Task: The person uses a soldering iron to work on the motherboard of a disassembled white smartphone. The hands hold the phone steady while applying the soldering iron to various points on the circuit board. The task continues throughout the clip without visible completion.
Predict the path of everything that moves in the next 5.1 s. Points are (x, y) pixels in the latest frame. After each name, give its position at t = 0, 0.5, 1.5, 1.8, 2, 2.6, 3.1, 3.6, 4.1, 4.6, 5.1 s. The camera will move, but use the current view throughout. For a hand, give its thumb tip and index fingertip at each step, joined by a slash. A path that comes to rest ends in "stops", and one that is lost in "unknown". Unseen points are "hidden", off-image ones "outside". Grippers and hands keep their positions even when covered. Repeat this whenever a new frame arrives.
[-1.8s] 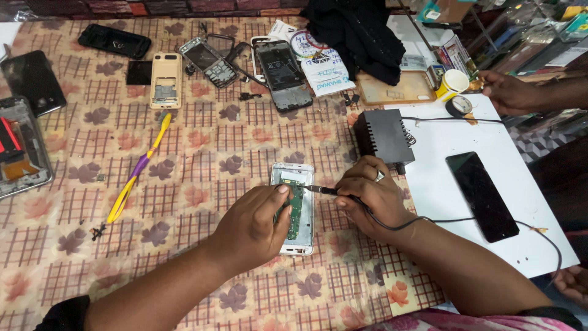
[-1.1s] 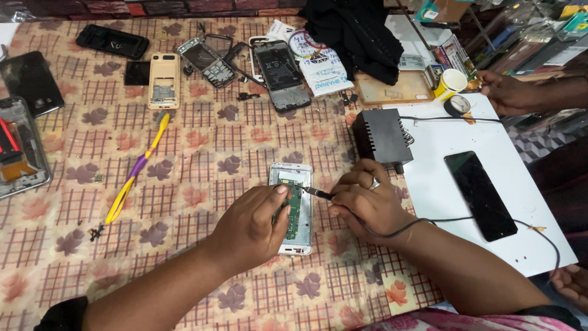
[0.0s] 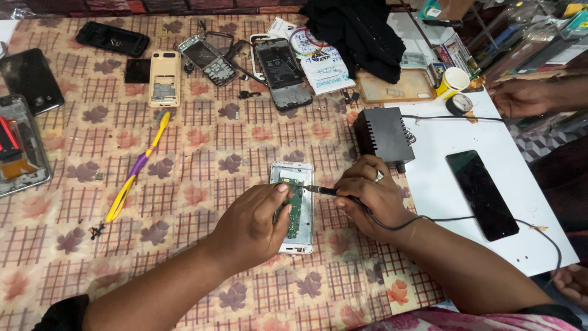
right hand: (335, 198)/(342, 190) (331, 207)/(339, 199) (339, 188)/(344, 184) (334, 208)/(339, 200) (333, 209)/(338, 204) (343, 184)/(349, 180) (339, 188)/(346, 183) (339, 192)/(345, 188) stops

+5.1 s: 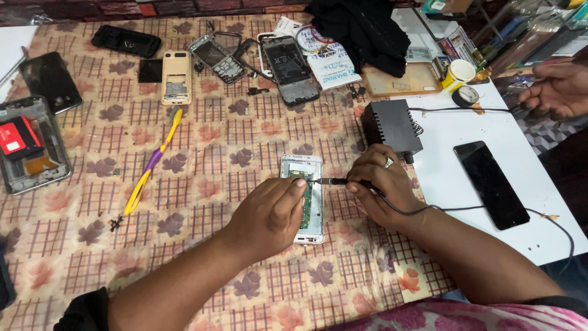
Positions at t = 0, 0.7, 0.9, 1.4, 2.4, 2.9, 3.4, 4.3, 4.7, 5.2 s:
right hand: (349, 183)/(355, 180) (347, 187)/(353, 180) (347, 187)/(353, 180) (348, 186)/(352, 180) (349, 184)/(353, 181) (350, 185)/(355, 180) (349, 187)/(354, 182) (349, 186)/(354, 182) (344, 201)/(349, 191) (348, 196)/(353, 188)

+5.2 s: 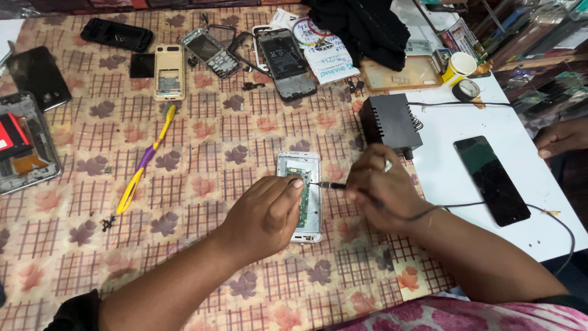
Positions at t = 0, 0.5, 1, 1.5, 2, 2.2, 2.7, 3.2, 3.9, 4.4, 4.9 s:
black corded soldering iron: (345, 187) (348, 168) (346, 167) (347, 168) (346, 171) (353, 165) (355, 169) (349, 172) (346, 181) (335, 194) (360, 165)
opened white smartphone with green circuit board: (301, 196) (301, 196) (301, 196) (301, 196) (301, 196) (301, 196) (301, 196) (301, 196) (294, 201) (283, 199) (279, 203)
small green and black screwdriver: hidden hidden hidden hidden hidden (288, 198) (261, 160) (257, 159) (269, 171) (259, 169) (254, 162)
left hand: (299, 199)/(298, 186) (299, 200)/(298, 185) (300, 198)/(300, 185) (300, 199)/(298, 186) (300, 200)/(299, 187) (299, 199)/(294, 182) (269, 175)/(254, 145) (267, 173)/(253, 148) (275, 182)/(268, 161) (264, 177)/(255, 158) (267, 179)/(245, 145)
right hand: (347, 194)/(352, 186) (360, 159)/(361, 158) (357, 160)/(358, 159) (357, 160)/(358, 161) (354, 167)/(357, 166) (362, 160)/(365, 161) (361, 161)/(370, 162) (356, 166)/(363, 166) (353, 176)/(361, 174) (341, 193)/(346, 188) (372, 162)/(377, 156)

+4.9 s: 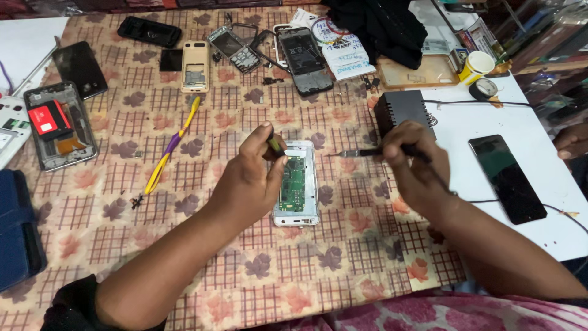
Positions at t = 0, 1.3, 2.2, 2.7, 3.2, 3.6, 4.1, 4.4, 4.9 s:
black corded soldering iron: (375, 152) (343, 159) (340, 164) (338, 168) (337, 169) stops
small green and black screwdriver: (274, 145) (275, 172) stops
left hand: (285, 163)/(267, 128) (283, 186)/(260, 157) (283, 186)/(263, 157) (283, 187)/(268, 155) (285, 187)/(265, 162) stops
right hand: (386, 149)/(392, 144) (350, 164)/(354, 157) (345, 172)/(350, 163) (343, 178)/(347, 169) (341, 178)/(345, 171) (341, 179)/(343, 171) stops

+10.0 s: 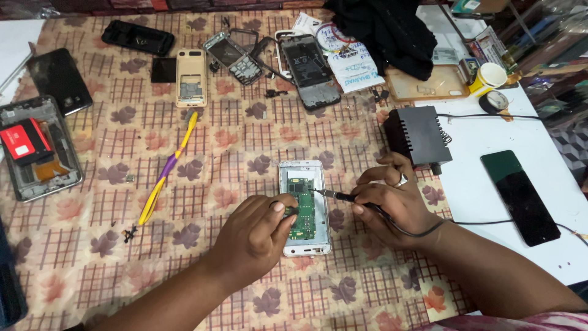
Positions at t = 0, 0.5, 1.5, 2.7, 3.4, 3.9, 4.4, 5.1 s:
black corded soldering iron: (350, 198) (350, 200) (351, 198) (357, 182) (356, 181) (353, 193) stops
small green and black screwdriver: (288, 211) (289, 210) (291, 212) (295, 228) (299, 223) (293, 218) stops
left hand: (295, 219)/(280, 203) (295, 219)/(280, 203) (296, 220)/(285, 210) (294, 235)/(296, 224) (297, 227)/(301, 227) (293, 223)/(294, 225) (297, 218)/(291, 214) (295, 220)/(291, 215)
right hand: (357, 205)/(360, 200) (357, 208)/(360, 202) (357, 206)/(359, 200) (362, 187)/(366, 180) (361, 186)/(367, 180) (358, 200)/(364, 193) (355, 199)/(360, 193) (354, 201)/(359, 195)

